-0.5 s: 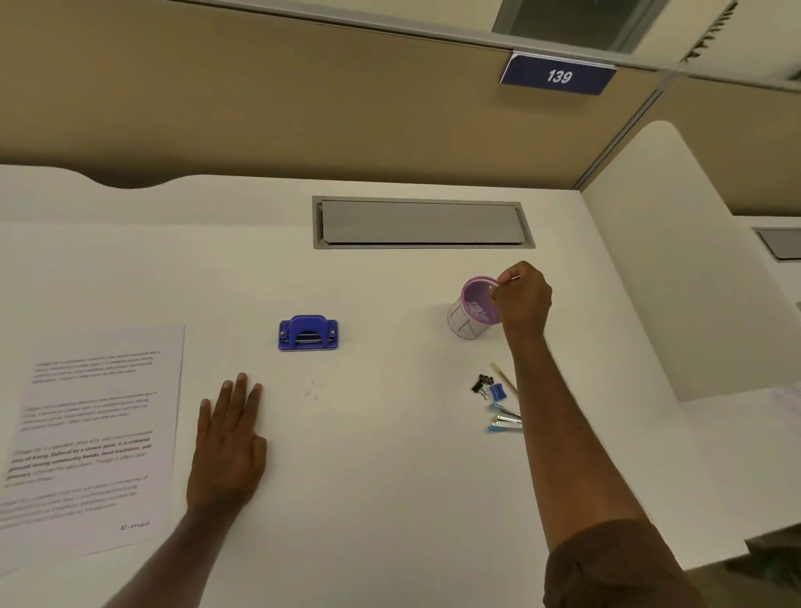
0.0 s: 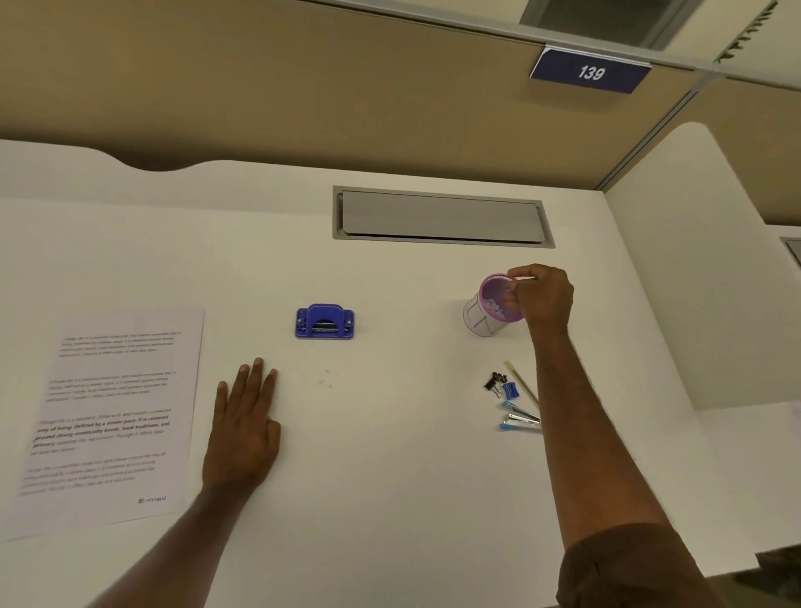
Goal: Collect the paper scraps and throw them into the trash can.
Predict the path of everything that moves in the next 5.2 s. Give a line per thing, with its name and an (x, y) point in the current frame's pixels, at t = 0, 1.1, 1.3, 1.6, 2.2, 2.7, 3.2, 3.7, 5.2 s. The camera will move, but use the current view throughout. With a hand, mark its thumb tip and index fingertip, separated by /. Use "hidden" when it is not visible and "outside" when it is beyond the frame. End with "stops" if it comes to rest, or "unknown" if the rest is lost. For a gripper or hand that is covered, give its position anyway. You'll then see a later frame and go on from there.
tiny white paper scraps: (325, 376) (325, 376) (325, 376) (325, 376) (325, 376) (325, 376) (317, 383) (313, 384) (514, 285)
right hand: (509, 284)/(511, 276) (343, 348)/(327, 356) (337, 350)/(321, 365) (360, 367)/(357, 386) (371, 349)/(355, 361) (335, 353)/(321, 354) (321, 377)/(319, 379) (314, 380)/(313, 381) (523, 280)/(518, 288)

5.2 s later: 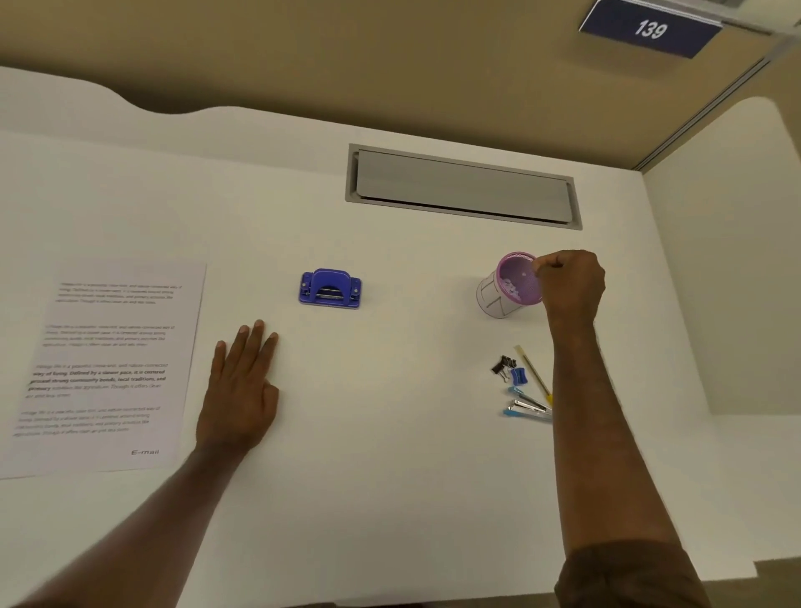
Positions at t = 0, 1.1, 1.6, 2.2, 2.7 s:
left hand: (261, 383)/(270, 334) (260, 385)/(271, 335) (260, 384)/(269, 335) (264, 379)/(270, 334) (277, 373)/(271, 336)
right hand: (546, 261)/(540, 269) (528, 261)/(528, 247) (370, 347)/(366, 328) (304, 419)/(293, 378) (384, 363)/(403, 334)

